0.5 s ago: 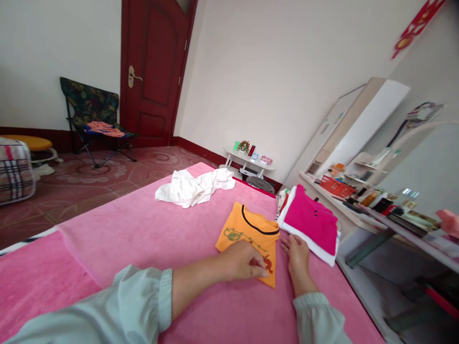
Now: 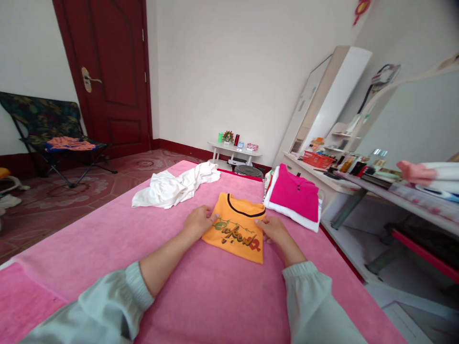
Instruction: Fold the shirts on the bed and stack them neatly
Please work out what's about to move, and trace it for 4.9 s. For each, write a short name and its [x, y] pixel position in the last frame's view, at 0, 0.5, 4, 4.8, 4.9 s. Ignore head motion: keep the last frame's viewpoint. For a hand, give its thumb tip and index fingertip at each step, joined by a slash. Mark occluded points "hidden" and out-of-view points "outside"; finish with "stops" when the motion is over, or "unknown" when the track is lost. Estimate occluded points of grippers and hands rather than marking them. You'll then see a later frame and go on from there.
orange printed T-shirt: [237, 227] [251, 225] hidden [293, 191] [293, 191]
left hand: [217, 215]/[211, 211] [244, 229]/[254, 222] [232, 216]/[234, 218] [181, 194]/[183, 189] [180, 194]/[182, 193]

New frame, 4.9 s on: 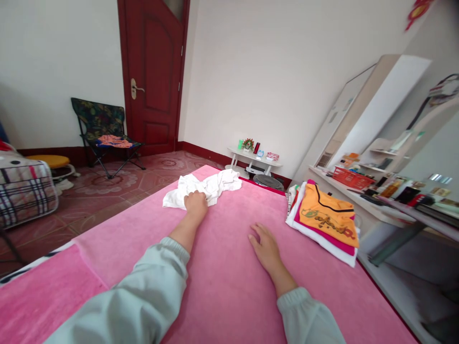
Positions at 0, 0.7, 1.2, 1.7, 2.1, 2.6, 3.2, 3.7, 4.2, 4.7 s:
white T-shirt: [201, 187] [223, 194] [244, 228] [261, 221] [263, 242] [262, 255] [248, 230] [242, 235] [238, 236] [249, 236]
left hand: [205, 200]/[206, 199] [252, 187]/[253, 188] [226, 205]/[227, 195] [219, 210]/[219, 203] [283, 292]/[290, 298] [255, 239]/[251, 235] [225, 187]/[222, 193] [253, 210]/[255, 208] [245, 217]/[243, 215] [187, 149]/[191, 147]
right hand: [252, 235]/[252, 226] [279, 219]/[267, 215] [273, 230]/[279, 223] [327, 230]/[335, 223] [273, 223]/[277, 215] [279, 225]/[281, 222] [263, 248]/[255, 243] [274, 231]/[274, 235] [272, 236]/[273, 228] [392, 213]/[368, 215]

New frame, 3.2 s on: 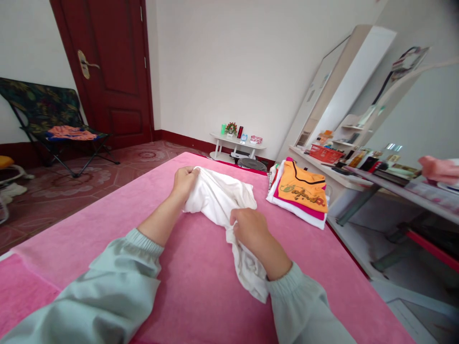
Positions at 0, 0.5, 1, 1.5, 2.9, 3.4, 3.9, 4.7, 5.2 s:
white T-shirt: [224, 210] [218, 216] [216, 217] [225, 215] [217, 236] [213, 244] [222, 255] [210, 194] [215, 189]
left hand: [200, 170]/[196, 177] [228, 190]/[231, 188] [222, 198]/[221, 197] [142, 127]/[147, 125] [182, 175]/[180, 176] [191, 215]/[195, 207] [181, 221]/[195, 216] [164, 223]/[169, 216] [170, 208]/[181, 207]
right hand: [241, 224]/[233, 221] [252, 207]/[252, 211] [251, 213]/[252, 205] [350, 174]/[330, 179] [280, 196]/[282, 196] [250, 208]/[253, 202] [267, 210]/[266, 202] [246, 232]/[245, 216] unknown

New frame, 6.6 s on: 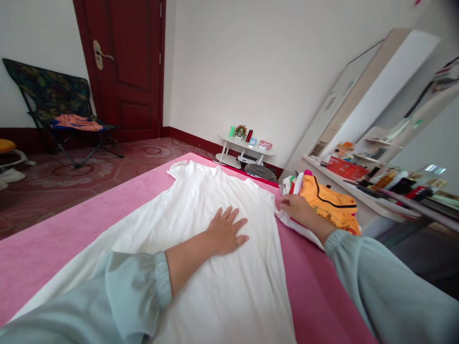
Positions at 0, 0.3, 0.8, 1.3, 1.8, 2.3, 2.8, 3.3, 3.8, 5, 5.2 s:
white T-shirt: [202, 239] [203, 237] [211, 236] [210, 242] [209, 249] [207, 259] [212, 263] [210, 272] [209, 255] [212, 242] [212, 241]
right hand: [283, 204]/[279, 207] [262, 198]/[264, 190] [277, 198]/[276, 199] unknown

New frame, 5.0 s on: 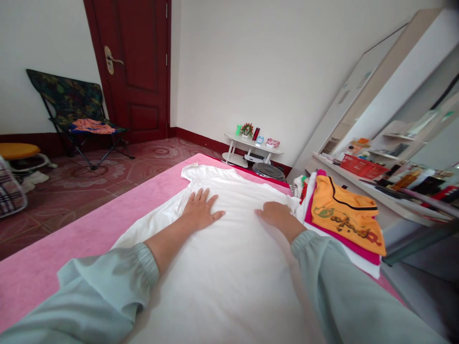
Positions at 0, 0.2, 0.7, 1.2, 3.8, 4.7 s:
white T-shirt: [226, 244] [226, 243] [225, 248] [232, 249] [251, 247] [251, 244]
right hand: [256, 207]/[262, 205] [253, 203]/[256, 195] [249, 214]/[252, 206] unknown

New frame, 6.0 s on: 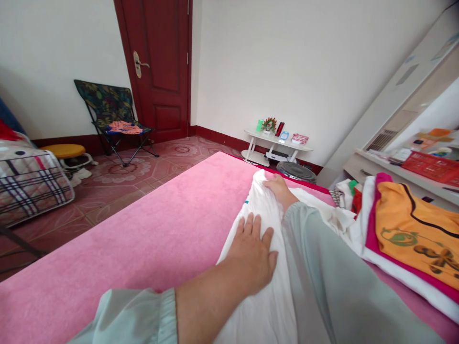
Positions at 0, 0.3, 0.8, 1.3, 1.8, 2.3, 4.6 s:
white T-shirt: [280, 256] [281, 256] [290, 270] [281, 305] outside outside [285, 299]
left hand: [279, 253]/[272, 229] [279, 253]/[272, 229] [278, 254]/[272, 229] [271, 244]/[272, 220] outside/[256, 317] unknown

